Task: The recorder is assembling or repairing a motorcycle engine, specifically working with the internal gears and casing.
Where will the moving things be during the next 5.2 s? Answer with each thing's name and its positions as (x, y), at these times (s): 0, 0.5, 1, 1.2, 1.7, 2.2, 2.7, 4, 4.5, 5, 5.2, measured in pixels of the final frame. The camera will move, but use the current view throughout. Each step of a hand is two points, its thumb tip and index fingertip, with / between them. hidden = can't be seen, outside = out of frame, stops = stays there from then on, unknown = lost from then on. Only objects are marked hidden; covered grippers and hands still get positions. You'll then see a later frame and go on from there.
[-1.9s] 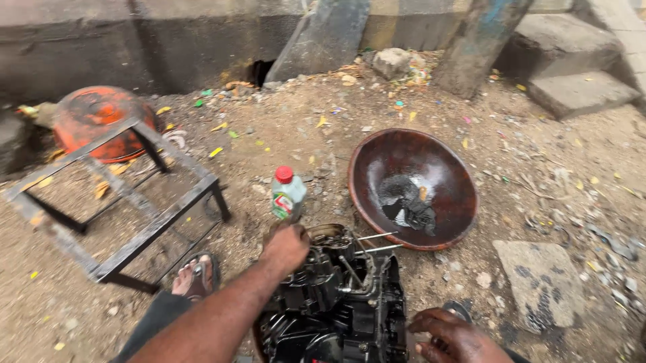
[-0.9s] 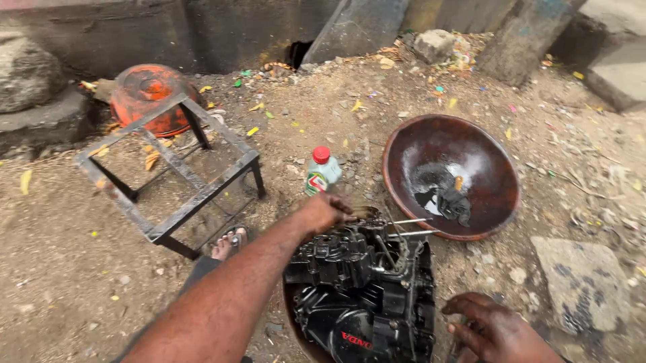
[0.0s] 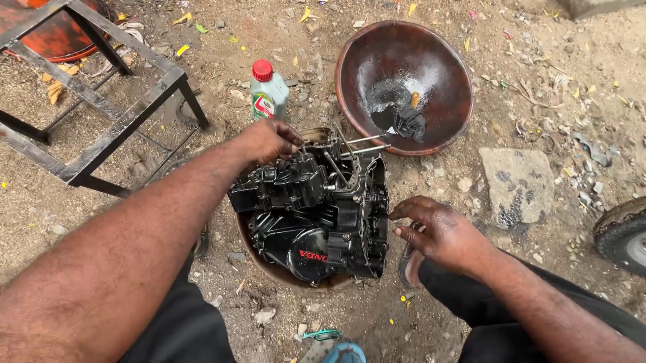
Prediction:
black Honda motorcycle engine: (315, 212) (317, 209) (319, 214) (321, 212) (324, 212) (324, 213) (325, 212) (324, 205) (397, 184) (328, 198) (351, 204)
left hand: (296, 152)/(299, 145) (297, 155)/(300, 148) (286, 145)/(292, 137) (285, 145)/(290, 137) (264, 203)/(260, 175) (263, 186)/(266, 174) (247, 195)/(267, 160) (291, 205)/(268, 179) unknown
right hand: (398, 232)/(393, 217) (399, 230)/(395, 216) (407, 233)/(399, 214) (405, 232)/(393, 216) (403, 233)/(394, 218) (403, 234)/(395, 219) (403, 231)/(396, 215) (394, 241)/(398, 221) (369, 232)/(365, 212) (400, 232)/(398, 215) (415, 231)/(411, 216)

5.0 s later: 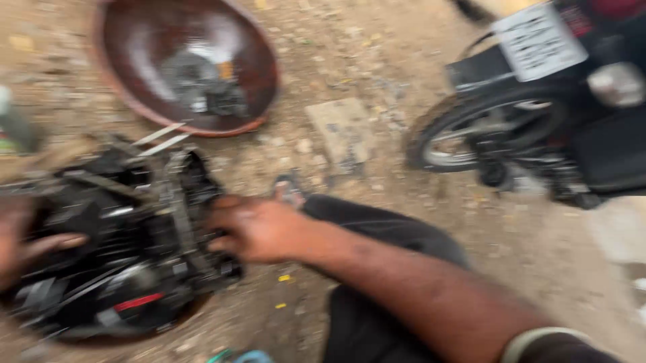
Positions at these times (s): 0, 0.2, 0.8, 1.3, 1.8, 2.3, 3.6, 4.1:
black Honda motorcycle engine: (121, 242) (150, 240) (128, 251) stops
left hand: (79, 239)/(42, 223) (108, 234)/(65, 202) (92, 239)/(45, 206) stops
right hand: (214, 252)/(207, 232) (231, 243)/(224, 226) (232, 259)/(218, 243) (231, 260)/(216, 245) (227, 261)/(216, 246) (223, 262)/(218, 244) (221, 300)/(197, 253) (232, 279)/(197, 243)

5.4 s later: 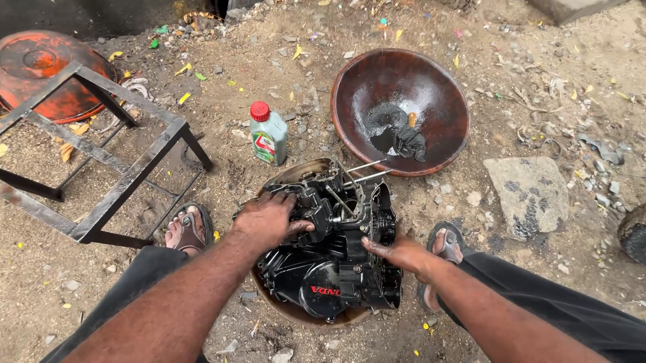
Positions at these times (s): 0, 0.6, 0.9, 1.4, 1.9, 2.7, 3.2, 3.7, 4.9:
right hand: (366, 243)/(405, 220) (380, 229)/(411, 209) (368, 190)/(405, 191) (362, 194)/(405, 182) (404, 242)/(434, 231) (404, 178)/(392, 149) (347, 228)/(350, 172) (370, 278)/(369, 231) (409, 292)/(392, 258)

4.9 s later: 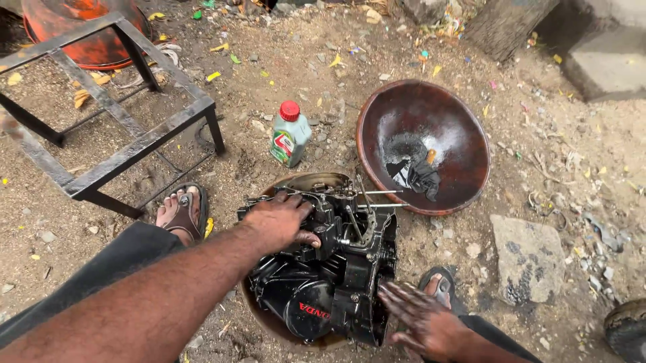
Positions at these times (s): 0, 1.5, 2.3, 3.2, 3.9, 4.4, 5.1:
right hand: (397, 333)/(387, 293) (418, 243)/(374, 269) (388, 257)/(398, 238) (418, 258)/(373, 238) (414, 270)/(370, 243) (407, 297)/(357, 272) (396, 283)/(358, 267)

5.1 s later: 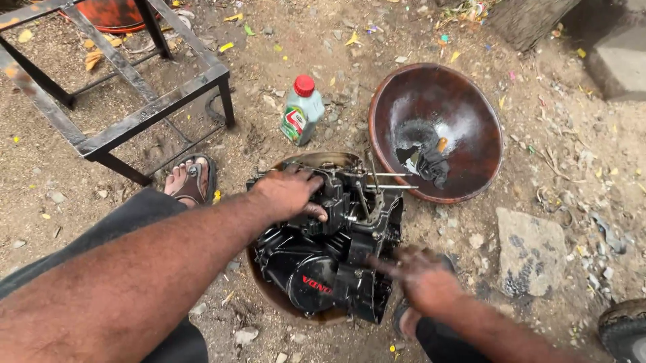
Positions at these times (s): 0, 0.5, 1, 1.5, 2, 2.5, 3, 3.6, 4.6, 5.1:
right hand: (407, 273)/(369, 256) (394, 281)/(374, 267) (386, 281)/(352, 260) (364, 304)/(350, 264) (376, 298)/(358, 260) (360, 287)/(367, 276) (357, 283)/(366, 280) (355, 286)/(362, 275) (373, 246)/(378, 242) (367, 244)/(374, 240)

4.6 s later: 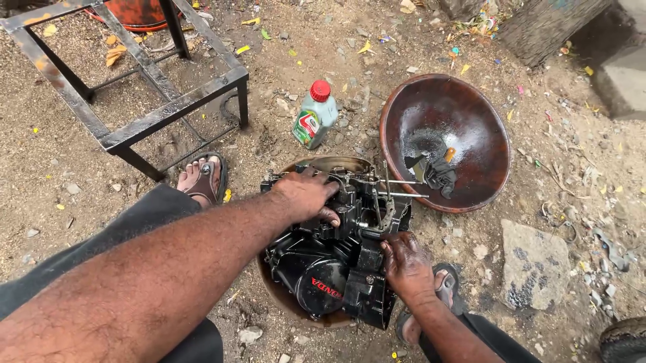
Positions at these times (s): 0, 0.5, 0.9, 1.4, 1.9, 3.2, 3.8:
right hand: (382, 246)/(387, 243) (376, 244)/(383, 241) (379, 244)/(379, 238) (375, 262)/(382, 250) (366, 283)/(365, 267) (355, 306)/(397, 282) (359, 330)/(383, 308)

